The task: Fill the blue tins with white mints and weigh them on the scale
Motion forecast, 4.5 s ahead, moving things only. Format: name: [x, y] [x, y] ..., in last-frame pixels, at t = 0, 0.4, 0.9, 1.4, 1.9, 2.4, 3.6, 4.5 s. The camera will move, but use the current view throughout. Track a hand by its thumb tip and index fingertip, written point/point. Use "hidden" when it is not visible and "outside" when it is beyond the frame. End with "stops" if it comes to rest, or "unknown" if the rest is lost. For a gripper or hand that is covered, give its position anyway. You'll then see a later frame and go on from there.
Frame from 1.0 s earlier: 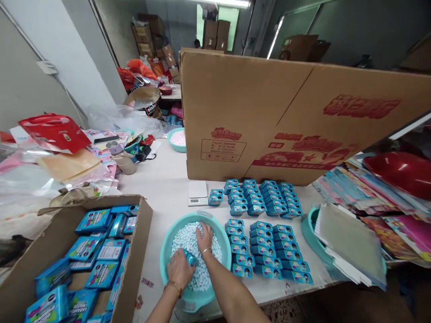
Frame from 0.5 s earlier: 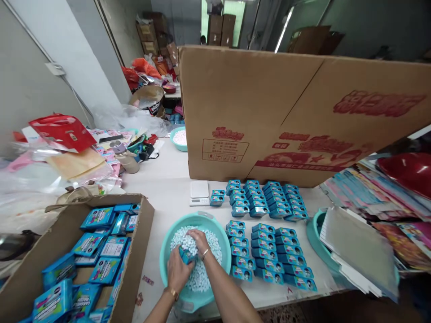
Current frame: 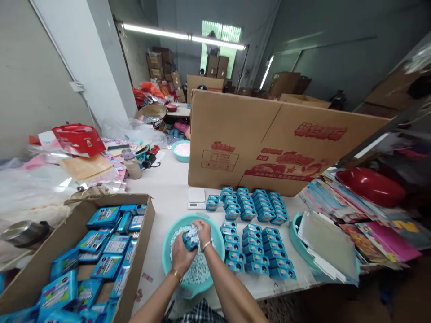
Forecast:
pair of blue tins: [190, 240] [188, 244] [188, 246] [188, 246] [191, 248] [185, 258] [187, 253] [187, 253]
left hand: [193, 247]/[185, 233] [192, 250]/[184, 235] [192, 251]/[185, 236] [191, 254]/[184, 238] [194, 259]/[189, 239] [188, 269]/[182, 242] [186, 266]/[183, 242] [189, 268]/[186, 242]
right hand: [194, 221]/[193, 226] [194, 224]/[192, 229] [190, 230]/[188, 233] [198, 227]/[195, 231] [198, 229]/[195, 235] [191, 263]/[192, 252] [201, 231]/[200, 231] [207, 229]/[204, 232]

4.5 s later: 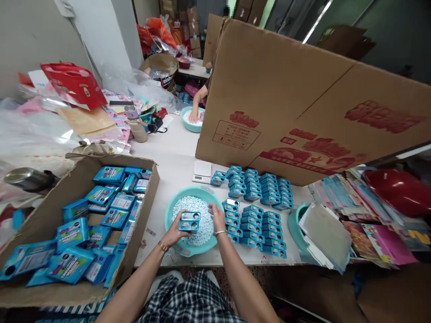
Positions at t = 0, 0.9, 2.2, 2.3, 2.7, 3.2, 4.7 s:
pair of blue tins: [189, 222] [193, 217] [181, 217] [179, 219] [187, 225] [189, 226] [219, 187]
left hand: [191, 235]/[189, 211] [185, 228]/[193, 210] [188, 230]/[190, 208] [189, 234]/[187, 210] [193, 243]/[188, 215] [188, 246]/[187, 215] [59, 259]/[37, 255]
right hand: [212, 204]/[208, 205] [209, 205]/[201, 208] [212, 208]/[204, 208] [215, 207]/[205, 206] [213, 208]/[201, 208] [203, 231]/[203, 209] [238, 232]/[238, 229]

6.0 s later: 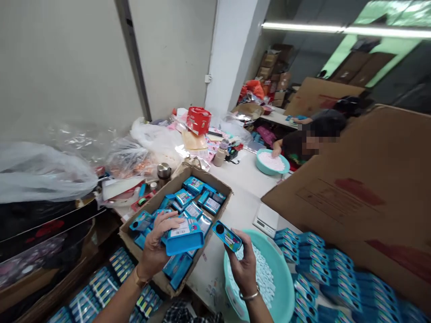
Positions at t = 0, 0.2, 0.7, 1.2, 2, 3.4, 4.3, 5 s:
blue tin: [184, 236] [213, 240] [275, 260] [317, 314] [269, 282] [252, 268] [256, 263] [258, 256]
blue tin: [228, 237] [267, 258] outside outside [278, 305] [256, 275] [264, 276] [264, 268]
left hand: [179, 241]/[179, 229] [218, 246]/[216, 231] [284, 266]/[295, 271] [342, 316]/[346, 322] [281, 317]/[275, 275] [253, 278]/[259, 267] [268, 275]/[263, 253] [264, 271]/[266, 251]
right hand: [229, 246]/[234, 234] [261, 265]/[270, 253] outside/[345, 316] outside [281, 313]/[278, 274] [268, 269]/[268, 268] [282, 253]/[278, 255] [282, 255]/[277, 257]

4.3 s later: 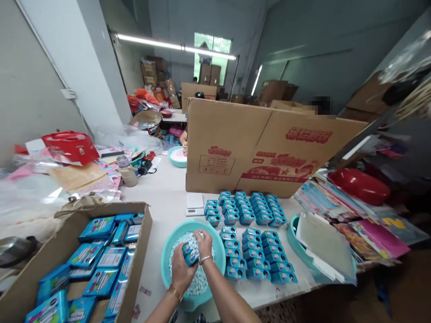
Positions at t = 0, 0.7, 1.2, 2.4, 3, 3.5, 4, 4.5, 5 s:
blue tin: [188, 252] [188, 244] [188, 249] [186, 252] [188, 240] [187, 241] [188, 245] [193, 245] [187, 246]
blue tin: [193, 257] [191, 251] [191, 255] [190, 257] [192, 245] [190, 246] [192, 253] [196, 253] [190, 255]
right hand: [195, 228]/[194, 231] [197, 229]/[195, 233] [199, 229]/[194, 235] [193, 233]/[190, 236] [192, 227]/[191, 230] [193, 228]/[191, 231] [195, 227]/[194, 230] [199, 227]/[197, 232] [207, 234]/[202, 234]

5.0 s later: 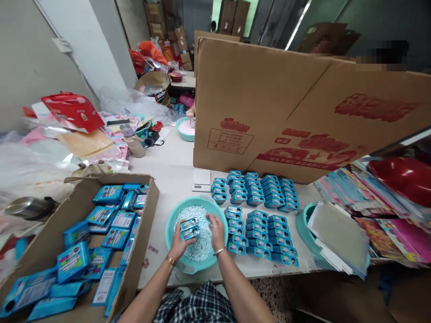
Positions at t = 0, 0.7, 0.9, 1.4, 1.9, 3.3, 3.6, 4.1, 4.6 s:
blue tin: [189, 225] [180, 229] [181, 229] [188, 225] [190, 224] [195, 224] [198, 227] [198, 233] [181, 216]
blue tin: [191, 233] [179, 240] [179, 242] [188, 234] [190, 234] [194, 236] [197, 240] [197, 247] [183, 227]
left hand: [195, 236]/[186, 220] [183, 242]/[175, 222] [182, 244]/[175, 222] [188, 240]/[182, 222] [188, 240]/[185, 221] [195, 247]/[192, 219] [198, 253]/[193, 223] [198, 261]/[194, 227] [187, 234]/[178, 212]
right hand: [209, 216]/[205, 216] [188, 238]/[189, 236] [198, 226]/[196, 230] [210, 219]/[208, 221] [214, 216]/[213, 218] [215, 212]/[205, 211] [216, 216]/[205, 213] [219, 220]/[207, 220] [218, 225]/[211, 221]

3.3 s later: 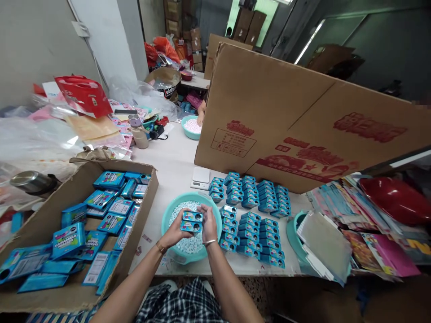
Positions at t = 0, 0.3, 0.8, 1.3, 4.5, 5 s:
blue tin: [193, 217] [196, 220] [195, 225] [181, 208] [217, 190] [217, 190]
blue tin: [191, 227] [194, 231] [193, 237] [182, 217] [217, 196] [217, 196]
teal basin of white mints: [192, 227] [192, 227] [192, 227] [192, 228] [172, 228] [173, 230]
left hand: [192, 236]/[192, 211] [195, 241]/[193, 214] [195, 248]/[193, 218] [186, 223]/[179, 202] [154, 231]/[143, 222] [166, 250]/[165, 247]
right hand: [214, 206]/[204, 205] [215, 209]/[205, 207] [218, 213]/[206, 212] [216, 218]/[209, 215] [186, 243]/[187, 241] [202, 193]/[206, 191]

